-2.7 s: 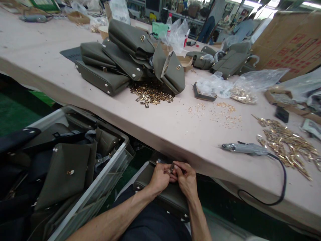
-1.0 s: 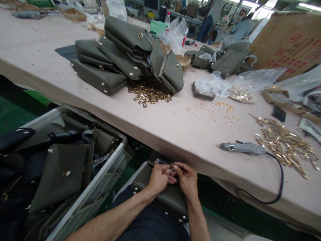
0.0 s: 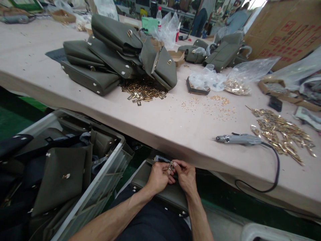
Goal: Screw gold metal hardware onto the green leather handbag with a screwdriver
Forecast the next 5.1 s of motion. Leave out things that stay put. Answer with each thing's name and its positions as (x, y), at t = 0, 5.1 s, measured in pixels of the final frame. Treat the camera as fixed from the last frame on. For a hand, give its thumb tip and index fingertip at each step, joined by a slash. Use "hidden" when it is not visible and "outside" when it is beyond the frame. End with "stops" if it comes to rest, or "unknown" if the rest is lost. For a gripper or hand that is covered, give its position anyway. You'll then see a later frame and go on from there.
gray corded electric screwdriver: (239, 139) (226, 122)
green leather handbag: (162, 187) (164, 171)
left hand: (172, 171)/(176, 171) (170, 164)/(168, 167)
right hand: (174, 163)/(173, 162) (231, 108)/(233, 113)

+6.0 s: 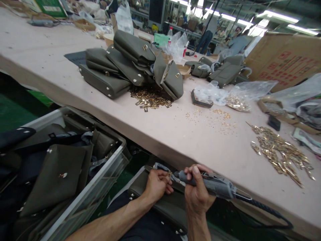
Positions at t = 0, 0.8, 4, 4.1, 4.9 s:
gray corded electric screwdriver: (206, 183) (192, 179) (220, 127) stops
green leather handbag: (163, 201) (162, 198) hidden (171, 181) (172, 181)
right hand: (196, 169)/(198, 169) (175, 171)/(176, 171) (223, 118)/(225, 124) stops

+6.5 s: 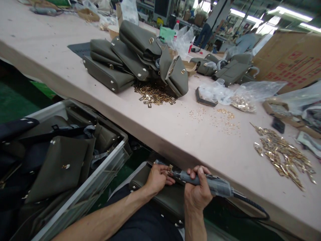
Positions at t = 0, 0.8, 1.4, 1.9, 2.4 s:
gray corded electric screwdriver: (203, 181) (197, 182) (181, 176) (173, 178) (205, 182)
green leather handbag: (163, 192) (160, 192) (160, 192) (160, 186) (160, 181)
gold metal clasp: (170, 169) (169, 168) (165, 171) (169, 175) (173, 179)
right hand: (201, 170)/(202, 171) (193, 169)/(195, 169) (169, 169)/(169, 167) (163, 175)/(167, 170) (199, 180)/(198, 173)

